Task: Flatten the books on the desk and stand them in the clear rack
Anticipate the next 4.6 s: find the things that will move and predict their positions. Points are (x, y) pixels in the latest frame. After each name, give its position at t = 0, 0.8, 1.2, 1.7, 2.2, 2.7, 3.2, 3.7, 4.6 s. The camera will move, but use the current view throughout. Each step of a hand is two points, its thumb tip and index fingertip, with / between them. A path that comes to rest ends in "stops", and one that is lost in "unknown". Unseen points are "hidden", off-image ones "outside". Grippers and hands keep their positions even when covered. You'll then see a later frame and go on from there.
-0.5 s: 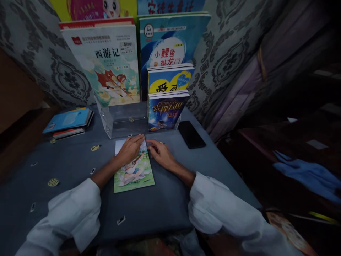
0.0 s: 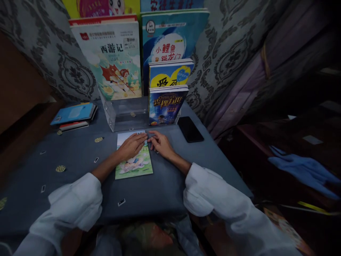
green and white paperback with a boy playing guitar: (133, 154) (133, 154) (133, 154) (133, 154) (133, 154) (133, 154) (133, 154) (121, 149) (120, 144)
left hand: (144, 143)/(149, 138) (145, 166)/(154, 159) (147, 179)/(158, 171) (126, 147)/(131, 140) (118, 159)/(123, 150) (119, 186)/(129, 177) (155, 177)/(160, 171) (125, 168)/(123, 168) (134, 153)/(142, 148)
right hand: (151, 139)/(146, 132) (150, 139)/(145, 133) (146, 144)/(143, 139) (145, 145)/(142, 142) (145, 144)/(142, 141) (145, 144)/(142, 142) (144, 144)/(142, 141) (144, 144)/(140, 141) (145, 144)/(140, 143)

